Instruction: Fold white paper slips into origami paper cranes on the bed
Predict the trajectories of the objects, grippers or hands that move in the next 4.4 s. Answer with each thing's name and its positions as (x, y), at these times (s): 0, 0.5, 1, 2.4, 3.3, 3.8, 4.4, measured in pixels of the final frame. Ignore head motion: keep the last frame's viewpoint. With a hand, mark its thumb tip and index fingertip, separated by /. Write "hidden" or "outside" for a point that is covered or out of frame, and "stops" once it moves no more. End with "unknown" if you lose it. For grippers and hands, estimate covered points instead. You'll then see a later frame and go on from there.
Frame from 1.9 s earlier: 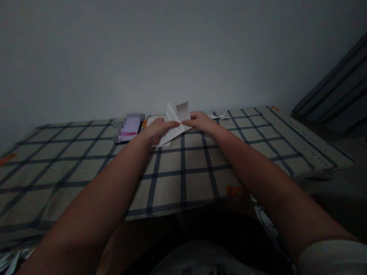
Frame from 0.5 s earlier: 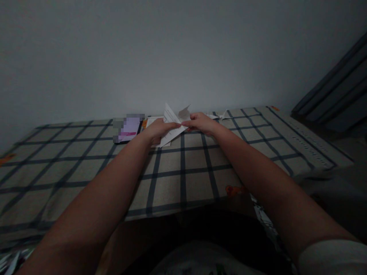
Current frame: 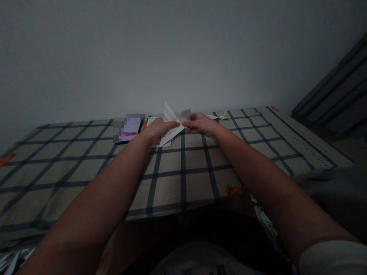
white printed paper folded into a triangle: (173, 128) (173, 126) (175, 112) (176, 116) stops
left hand: (180, 126)/(180, 122) (181, 125)/(179, 122) (177, 119)/(173, 110) (180, 122)/(179, 118) (181, 125)/(178, 112) stops

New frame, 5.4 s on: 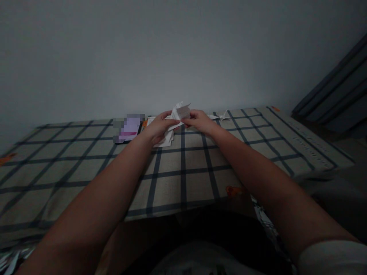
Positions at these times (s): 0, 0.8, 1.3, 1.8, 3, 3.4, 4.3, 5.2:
narrow white paper strip: hidden (189, 120) (189, 119) (189, 123) (187, 119) (191, 124) (194, 126) (194, 126)
left hand: (180, 123)/(178, 112) (181, 125)/(177, 112) (180, 123)/(178, 113) (181, 125)/(177, 111) (175, 114)/(172, 111) (176, 116)/(176, 111) unknown
right hand: (182, 121)/(182, 121) (183, 124)/(182, 124) (181, 123)/(182, 122) (183, 125)/(183, 125) (191, 122)/(197, 126) (193, 119)/(198, 118) (187, 113)/(191, 118) (180, 127)/(175, 121)

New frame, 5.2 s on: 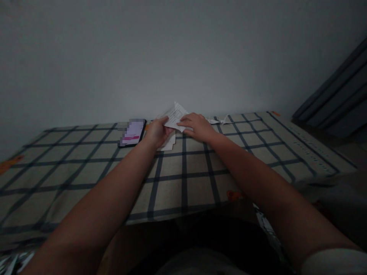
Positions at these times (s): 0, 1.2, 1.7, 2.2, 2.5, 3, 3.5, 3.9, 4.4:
white printed paper folded into a triangle: (175, 117) (180, 122) (180, 123) (181, 122) (183, 120) (183, 119) (180, 119) (180, 120) (183, 116)
left hand: (169, 117)/(173, 112) (181, 123)/(181, 119) (181, 124)/(181, 120) (182, 124)/(182, 123) (181, 121)/(179, 126) (182, 121)/(180, 126) (182, 122)/(181, 124) (182, 124)/(182, 125) (184, 123)/(183, 129)
right hand: (182, 131)/(177, 126) (186, 115)/(187, 120) (186, 116)/(186, 119) (187, 114)/(188, 118) (190, 111)/(191, 116) (190, 111)/(191, 115) (188, 112)/(189, 118) (187, 116)/(188, 118) (191, 112)/(191, 114)

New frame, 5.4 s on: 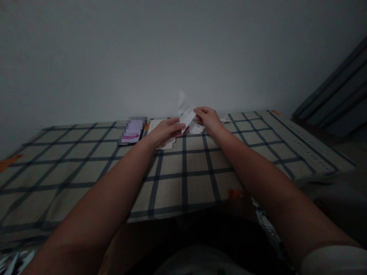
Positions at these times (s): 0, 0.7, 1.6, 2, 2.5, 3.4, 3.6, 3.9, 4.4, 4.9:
white printed paper folded into a triangle: (186, 112) (179, 121) (180, 123) (180, 123) (178, 122) (182, 116) (177, 117) (178, 120) stops
left hand: (185, 125)/(187, 123) (176, 116)/(175, 122) (174, 112)/(173, 117) (173, 112)/(173, 116) (169, 110)/(168, 112) (157, 107)/(163, 115) (165, 107)/(173, 119) (176, 116)/(176, 119) stops
right hand: (193, 110)/(194, 113) (190, 111)/(190, 117) (187, 117)/(188, 119) (188, 117)/(188, 119) (186, 118)/(188, 120) (190, 110)/(189, 113) (188, 114)/(186, 112) (189, 116)/(186, 114) (187, 117)/(187, 120) (188, 116)/(189, 118)

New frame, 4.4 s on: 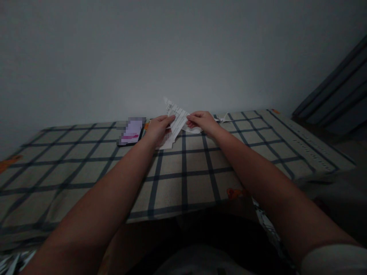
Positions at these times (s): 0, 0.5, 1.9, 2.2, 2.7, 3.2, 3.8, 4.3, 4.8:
white printed paper folded into a triangle: (177, 119) (179, 119) (179, 123) (179, 124) (179, 120) (181, 116) (182, 112) (184, 110) (186, 110)
left hand: (176, 117)/(175, 120) (177, 117)/(178, 120) (169, 113)/(167, 111) (167, 111)/(165, 111) (169, 113)/(167, 108) (179, 119)/(179, 122) (180, 123)/(180, 123) (181, 125)/(182, 125) (182, 129)/(184, 127)
right hand: (186, 117)/(187, 120) (187, 116)/(188, 118) (186, 120)/(188, 123) (187, 121)/(187, 123) (187, 118)/(188, 121) (189, 114)/(190, 117) (191, 111)/(192, 113) (193, 109)/(193, 112) (194, 107)/(195, 111)

